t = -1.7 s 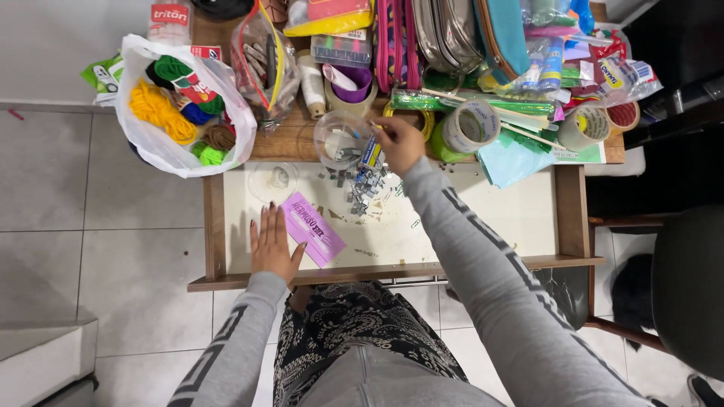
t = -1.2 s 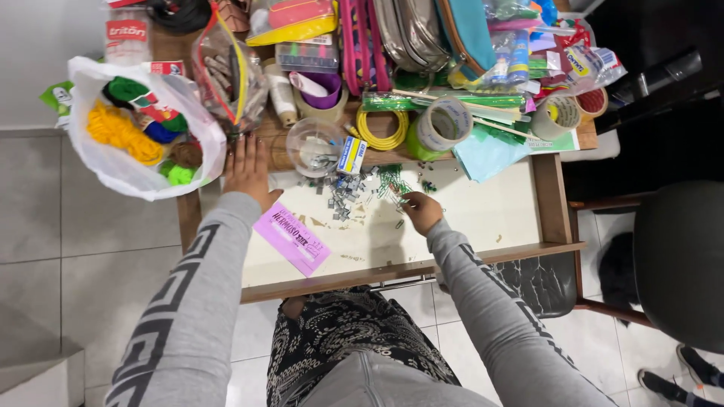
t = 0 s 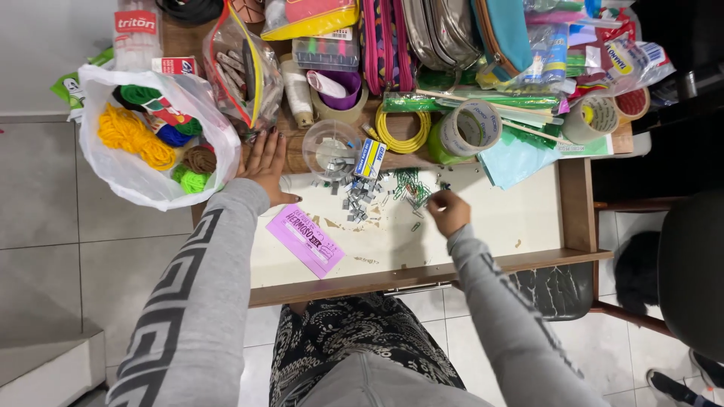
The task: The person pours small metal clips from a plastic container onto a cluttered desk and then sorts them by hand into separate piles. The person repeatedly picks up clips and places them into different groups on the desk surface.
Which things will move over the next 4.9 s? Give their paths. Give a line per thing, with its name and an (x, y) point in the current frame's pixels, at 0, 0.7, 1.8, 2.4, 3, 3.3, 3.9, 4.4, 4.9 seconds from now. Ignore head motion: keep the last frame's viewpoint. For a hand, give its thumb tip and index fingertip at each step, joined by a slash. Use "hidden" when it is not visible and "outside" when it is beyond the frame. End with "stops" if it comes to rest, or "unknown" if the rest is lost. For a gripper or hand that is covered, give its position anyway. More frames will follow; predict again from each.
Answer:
small strip of silver staples: hidden hidden hidden hidden hidden hidden (363, 219) (368, 205) (343, 160)
left hand: (301, 201)/(282, 138) (294, 174)/(282, 139) (300, 180)/(284, 138) (299, 179)/(285, 137) (298, 179)/(282, 137) (298, 179)/(282, 137) (301, 188)/(282, 139) stops
right hand: (428, 203)/(431, 197) (377, 152)/(376, 142) (393, 195)/(395, 189) (390, 191)/(395, 192) (344, 163)/(346, 158) (358, 170)/(361, 168) (364, 223)/(369, 215) (369, 210)/(373, 205) (352, 166)/(355, 158)

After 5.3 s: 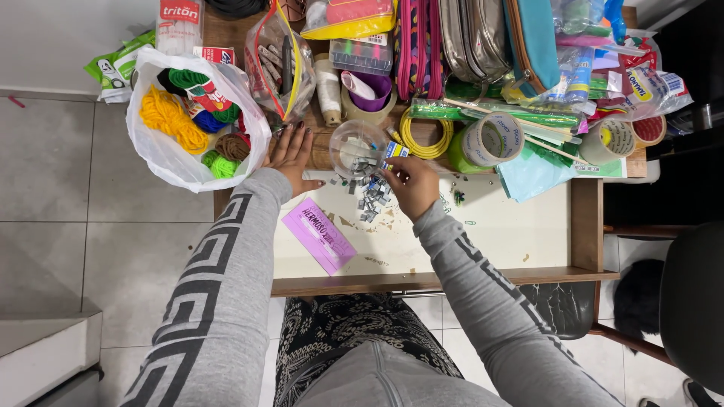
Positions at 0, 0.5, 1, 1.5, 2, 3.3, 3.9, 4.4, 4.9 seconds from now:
green paper clip: (429, 231) (429, 231) (429, 231) (429, 231) (429, 231) (429, 231) (434, 225) (407, 168) hidden
small strip of silver staples: hidden hidden (386, 212) (384, 212) (387, 183) hidden hidden hidden hidden
right hand: (383, 170)/(387, 160) (386, 213)/(385, 207) (387, 217)/(390, 208) (386, 214)/(389, 209) (390, 187)/(395, 180) (436, 232)/(433, 223) (435, 231)/(437, 228) (407, 168)/(411, 166) (352, 159)/(351, 149)

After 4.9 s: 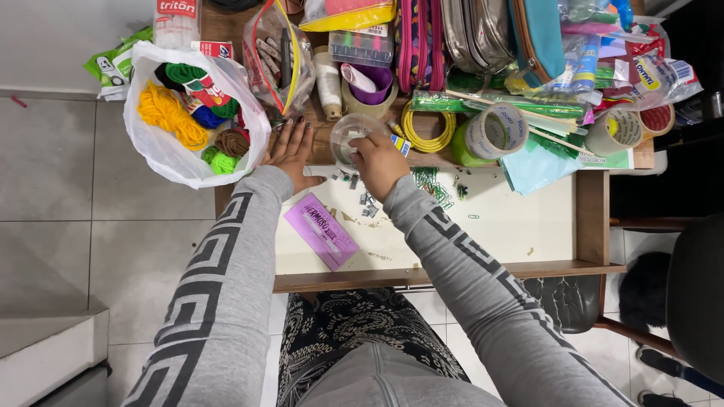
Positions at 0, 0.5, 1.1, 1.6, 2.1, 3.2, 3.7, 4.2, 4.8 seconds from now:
green paper clip: (473, 216) (477, 218) (481, 220) (476, 217) (401, 159) hidden hidden hidden hidden
right hand: (353, 154)/(352, 144) (451, 178)/(452, 169) (478, 223)/(480, 214) (477, 220)/(479, 220) (397, 164)/(398, 162) (418, 204)/(421, 194) (405, 189)/(411, 184) (395, 187)/(404, 187) (380, 157)/(390, 148)

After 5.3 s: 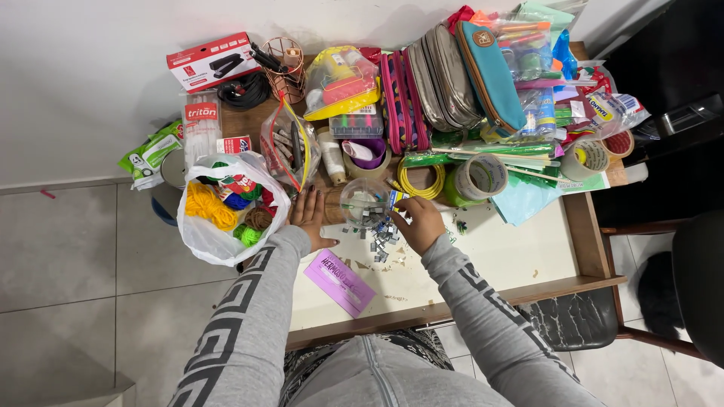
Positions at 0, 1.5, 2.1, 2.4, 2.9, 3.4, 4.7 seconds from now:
right hand: (392, 212)/(397, 206) (396, 231)/(402, 222) (397, 243)/(398, 234) (385, 219)/(387, 210) (405, 221)/(410, 212) (397, 242)/(397, 232) (408, 250)/(410, 248)

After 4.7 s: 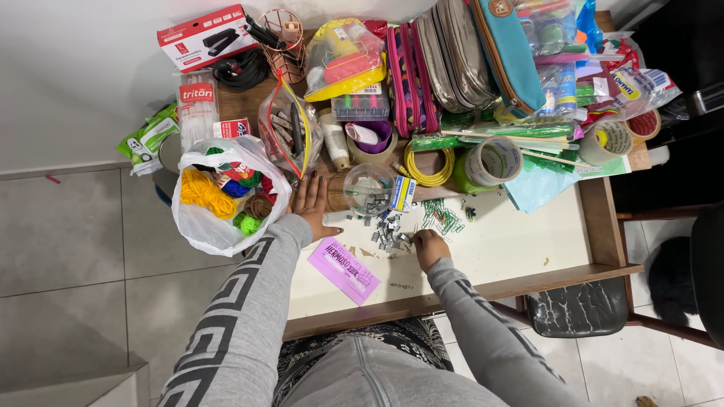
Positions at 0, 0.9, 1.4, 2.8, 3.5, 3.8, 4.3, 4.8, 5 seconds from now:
right hand: (414, 239)/(416, 236) (414, 199)/(415, 197) (417, 223)/(422, 203) (410, 235)/(413, 231) (372, 201)/(373, 197) (372, 204)/(371, 199) (405, 198)/(404, 191) (426, 240)/(427, 234) (417, 232)/(421, 228)

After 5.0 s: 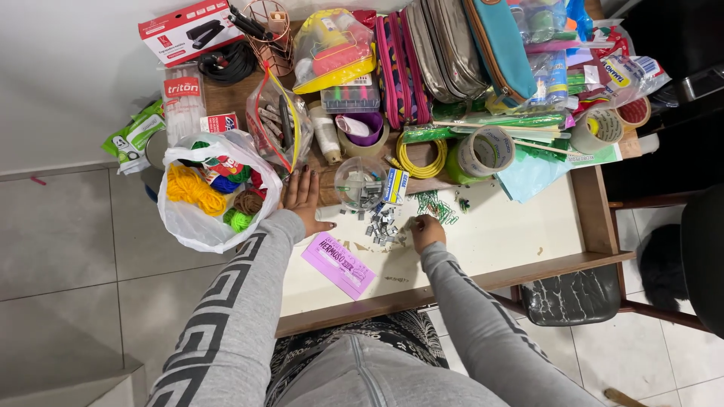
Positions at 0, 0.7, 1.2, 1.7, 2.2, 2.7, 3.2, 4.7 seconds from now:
small bunch of green paper clips: hidden (443, 214) (436, 213) (435, 213) (424, 216) (343, 196) (345, 195) hidden
right hand: (412, 225)/(416, 220) (407, 227)/(413, 223) (434, 214)/(439, 208) (436, 217)/(441, 214) (426, 219)/(426, 210) (353, 198)/(344, 197) (344, 195)/(351, 190) (379, 221)/(380, 206)

